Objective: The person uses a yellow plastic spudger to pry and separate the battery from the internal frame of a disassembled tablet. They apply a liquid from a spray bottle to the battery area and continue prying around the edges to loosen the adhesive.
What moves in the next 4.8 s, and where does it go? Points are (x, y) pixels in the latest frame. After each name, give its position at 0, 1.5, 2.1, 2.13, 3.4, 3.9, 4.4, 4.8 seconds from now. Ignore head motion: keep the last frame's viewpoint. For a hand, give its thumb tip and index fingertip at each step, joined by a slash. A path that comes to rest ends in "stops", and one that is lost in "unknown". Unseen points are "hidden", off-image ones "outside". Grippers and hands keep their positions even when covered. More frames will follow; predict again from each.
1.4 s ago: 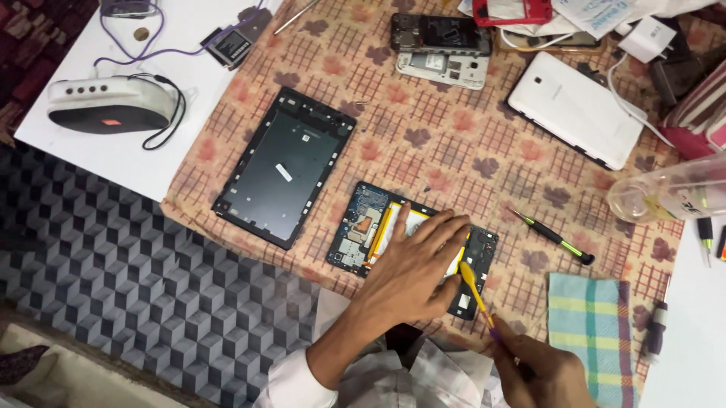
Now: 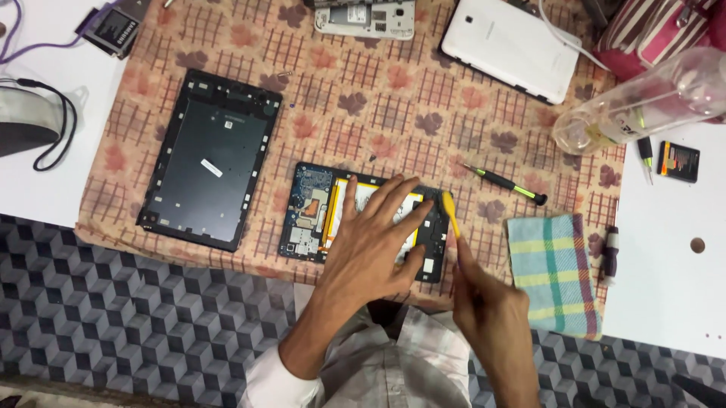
yellow and purple toothbrush: (456, 229) (458, 231) (451, 245) (451, 255) (465, 227) (465, 223) (482, 212) (470, 205)
right hand: (463, 288)/(466, 252) (459, 288)/(462, 249) (458, 292)/(455, 249) (457, 297)/(453, 251) (458, 278)/(466, 246) (466, 275)/(472, 240) (521, 243)/(499, 227) (519, 241)/(494, 217)

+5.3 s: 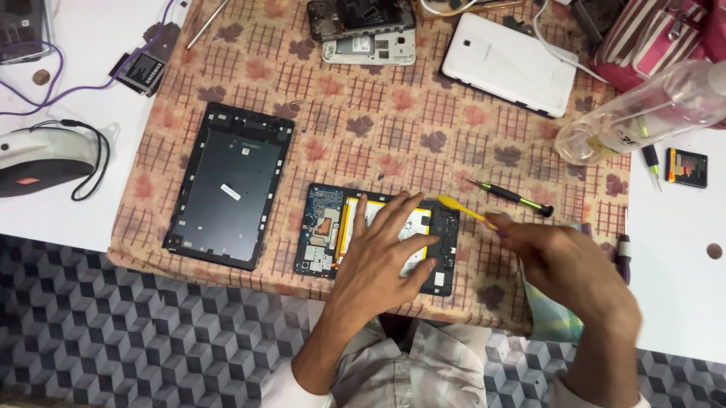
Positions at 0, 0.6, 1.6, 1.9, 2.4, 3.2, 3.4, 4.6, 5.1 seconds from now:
yellow and purple toothbrush: (476, 215) (449, 232) (459, 233) (453, 284) (446, 286) (478, 228) (482, 245) (455, 185) (417, 251)
opened tablet with exposed battery: (378, 238) (378, 238) (378, 238) (378, 238) (378, 238) (378, 238) (378, 238) (363, 233) (378, 225)
left hand: (431, 264)/(432, 239) (413, 255)/(414, 202) (418, 254)/(420, 204) (417, 252)/(418, 202) (415, 250)/(418, 200) (428, 251)/(440, 214) (431, 251)/(440, 209) (415, 296)/(335, 249) (386, 261)/(334, 191)
right hand: (506, 248)/(489, 242) (462, 277)/(461, 239) (467, 290)/(472, 248) (476, 334)/(466, 283) (466, 348)/(463, 291) (484, 286)/(491, 243) (483, 290)/(489, 252) (465, 206)/(464, 188) (437, 295)/(432, 272)

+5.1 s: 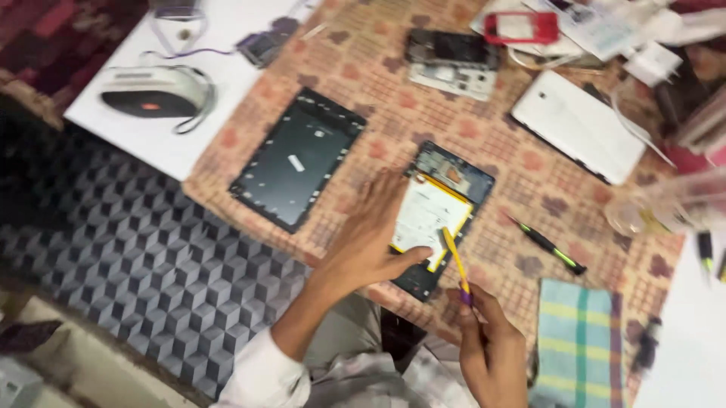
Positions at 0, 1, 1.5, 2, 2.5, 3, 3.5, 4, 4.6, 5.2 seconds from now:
yellow and purple toothbrush: (458, 263) (501, 287) (484, 302) (476, 273) (480, 271) (481, 291) (473, 291) (474, 285) (411, 278) (556, 282)
opened tablet with exposed battery: (436, 220) (441, 208) (441, 216) (435, 207) (435, 207) (437, 205) (435, 205) (432, 201) (441, 207) (432, 203)
left hand: (431, 258)/(402, 180) (418, 284)/(417, 212) (422, 289)/(408, 207) (427, 287)/(415, 220) (429, 285)/(419, 232) (461, 288)/(464, 245) (432, 258)/(460, 223) (429, 251)/(457, 217) (407, 219)/(425, 178) (405, 272)/(392, 220)
right hand: (468, 310)/(467, 287) (512, 329)/(506, 311) (484, 335)/(487, 314) (479, 332)/(477, 304) (488, 329)/(479, 286) (482, 339)/(497, 307) (473, 330)/(480, 301) (478, 335)/(483, 309) (445, 321)/(429, 287) (533, 295)/(535, 287)

